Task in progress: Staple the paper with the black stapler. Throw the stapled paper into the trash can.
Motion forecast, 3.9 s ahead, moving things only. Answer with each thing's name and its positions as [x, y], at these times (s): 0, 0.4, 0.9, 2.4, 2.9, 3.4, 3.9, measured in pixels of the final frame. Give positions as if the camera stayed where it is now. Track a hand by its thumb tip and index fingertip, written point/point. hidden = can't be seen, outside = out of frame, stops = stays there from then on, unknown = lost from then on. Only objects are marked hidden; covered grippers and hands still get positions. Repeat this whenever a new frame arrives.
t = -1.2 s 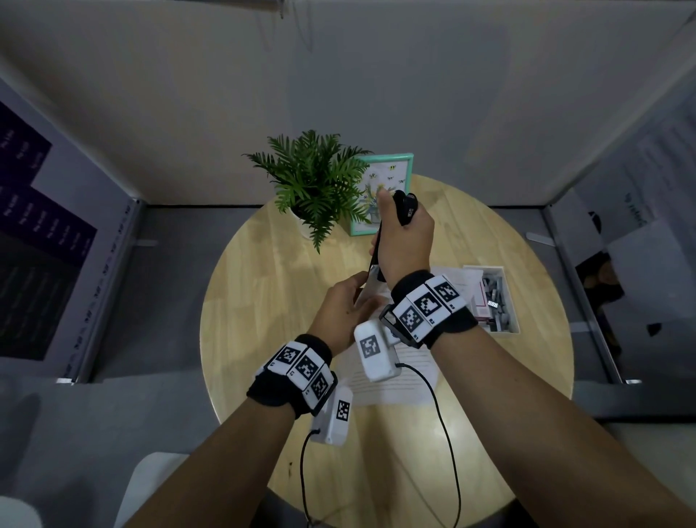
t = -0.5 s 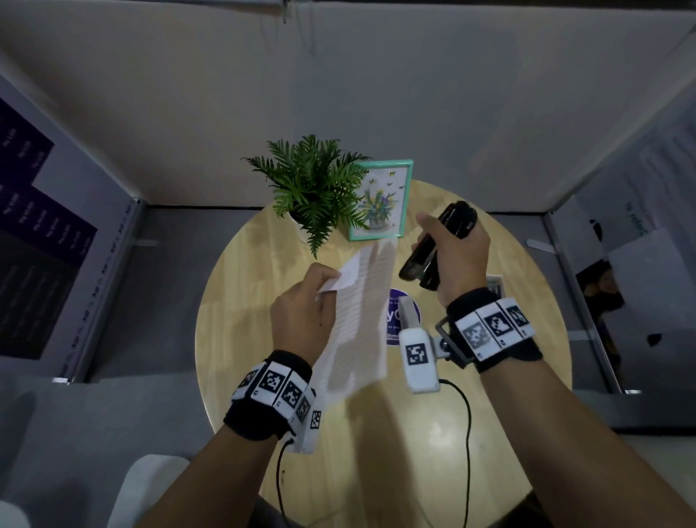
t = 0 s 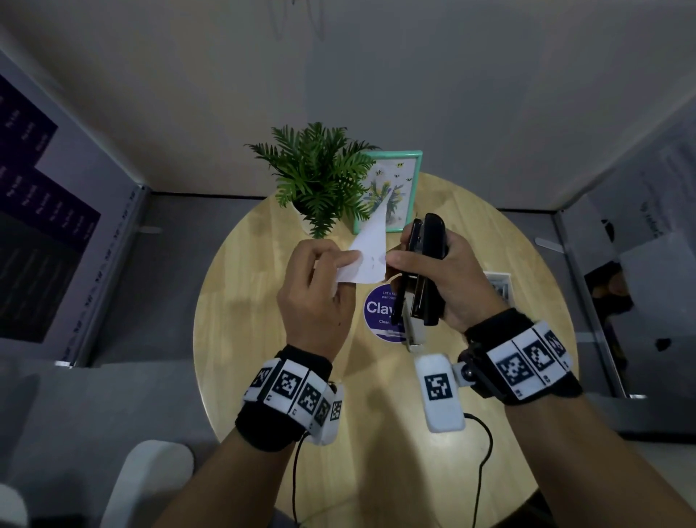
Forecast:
black stapler: [424, 270] [430, 272] [432, 271] [434, 335] [437, 323] [437, 323] hidden
white printed paper sheets: [370, 248] [391, 239] [396, 251] [345, 346] [193, 347] [135, 401] [214, 382]
left hand: [331, 265]/[349, 253] [347, 260]/[362, 252] [354, 276]/[376, 257] [297, 280]/[303, 278] [150, 317]/[155, 305] [111, 371]/[112, 352] [201, 359]/[209, 346]
right hand: [389, 259]/[402, 243] [386, 274]/[411, 247] [394, 264]/[418, 251] [411, 291]/[406, 296] [236, 334]/[231, 326] [158, 418]/[157, 411] [228, 392]/[233, 397]

